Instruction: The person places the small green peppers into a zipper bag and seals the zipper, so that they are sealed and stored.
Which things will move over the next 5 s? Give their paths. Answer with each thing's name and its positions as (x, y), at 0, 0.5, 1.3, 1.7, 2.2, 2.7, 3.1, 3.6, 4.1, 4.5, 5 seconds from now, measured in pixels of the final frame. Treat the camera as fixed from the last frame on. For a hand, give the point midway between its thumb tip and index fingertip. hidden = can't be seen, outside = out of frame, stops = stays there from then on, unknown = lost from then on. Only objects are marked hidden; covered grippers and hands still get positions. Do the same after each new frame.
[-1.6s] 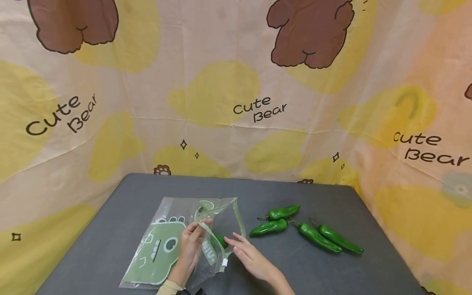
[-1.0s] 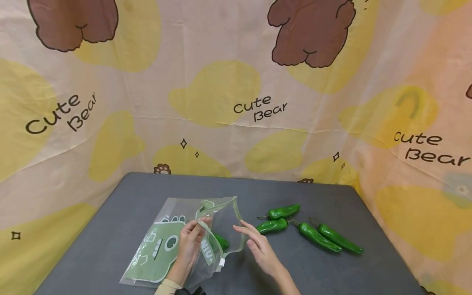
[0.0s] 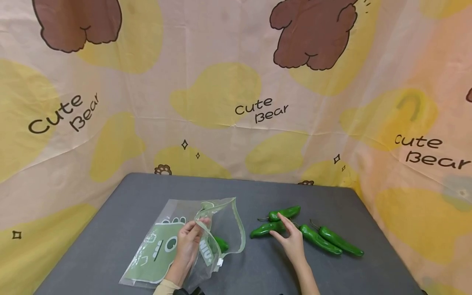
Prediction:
green pepper: (268, 229) (268, 231) (270, 230) (270, 228) (266, 226) (267, 222) (272, 220) (268, 221) (253, 226) (244, 233) (239, 234)
right hand: (271, 224) (271, 230) (271, 231) (272, 229) (263, 229) (264, 225) (272, 222) (271, 222) (255, 228) (248, 230) (246, 230)

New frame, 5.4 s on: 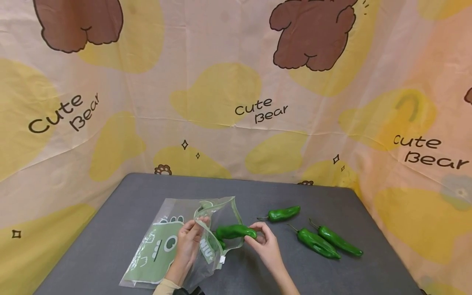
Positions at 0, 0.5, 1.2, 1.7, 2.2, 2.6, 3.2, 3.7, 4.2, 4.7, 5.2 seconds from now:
green pepper: (235, 232) (226, 236) (221, 229) (218, 236) stops
green pepper: (317, 243) (317, 243) (317, 243) (317, 243) (317, 243) (317, 243) (317, 243) (317, 243) (318, 244) (317, 244) (311, 235)
right hand: (244, 232) (239, 236) (234, 238) (232, 239) (250, 230) (266, 224) (292, 220) (297, 225) (301, 234) (304, 237) (302, 231)

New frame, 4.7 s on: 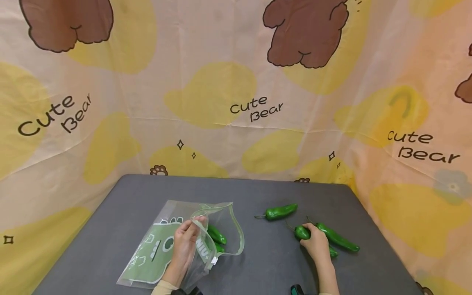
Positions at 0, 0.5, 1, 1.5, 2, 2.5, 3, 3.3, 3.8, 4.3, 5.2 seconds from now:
green pepper: (313, 241) (308, 232) (297, 228) (292, 227) (287, 231) (278, 231) (271, 230) (269, 230) (267, 228) (263, 227) (240, 233)
right hand: (301, 234) (298, 228) (291, 227) (289, 226) (281, 225) (275, 225) (272, 226) (269, 227) (267, 227) (272, 226) (250, 233)

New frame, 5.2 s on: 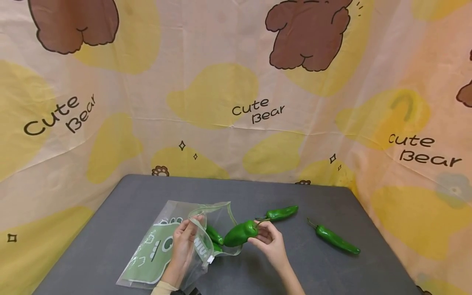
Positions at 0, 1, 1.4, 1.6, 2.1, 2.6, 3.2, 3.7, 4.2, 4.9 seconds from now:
green pepper: (240, 234) (225, 239) (221, 241) (219, 241) (216, 238) stops
right hand: (250, 234) (238, 238) (238, 241) (239, 242) (237, 243) (233, 244) (226, 247) (227, 246) (247, 230) (258, 214)

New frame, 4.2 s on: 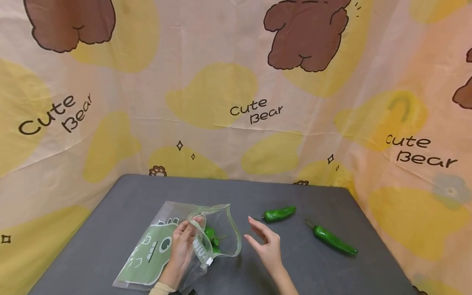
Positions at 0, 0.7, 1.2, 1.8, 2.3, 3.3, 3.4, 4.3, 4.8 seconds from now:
green pepper: (280, 214) (280, 214) (280, 214) (278, 212) (278, 213) (274, 214) (274, 214) (267, 219) (265, 222)
right hand: (245, 231) (256, 214) (263, 207) (270, 214) (270, 215) (269, 214) (269, 215) (262, 222) (262, 227)

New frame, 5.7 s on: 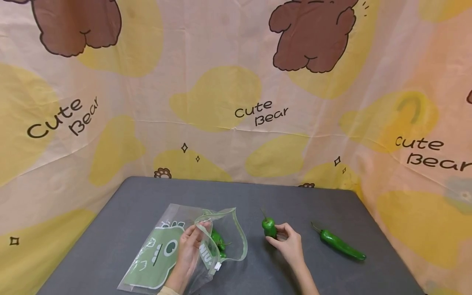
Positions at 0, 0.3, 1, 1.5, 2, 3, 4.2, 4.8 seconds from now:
green pepper: (270, 229) (270, 230) (266, 230) (259, 231) (251, 235) (237, 244) (229, 248) (227, 251)
right hand: (268, 233) (267, 235) (264, 232) (258, 233) (253, 234) (242, 243) (238, 247) (242, 243)

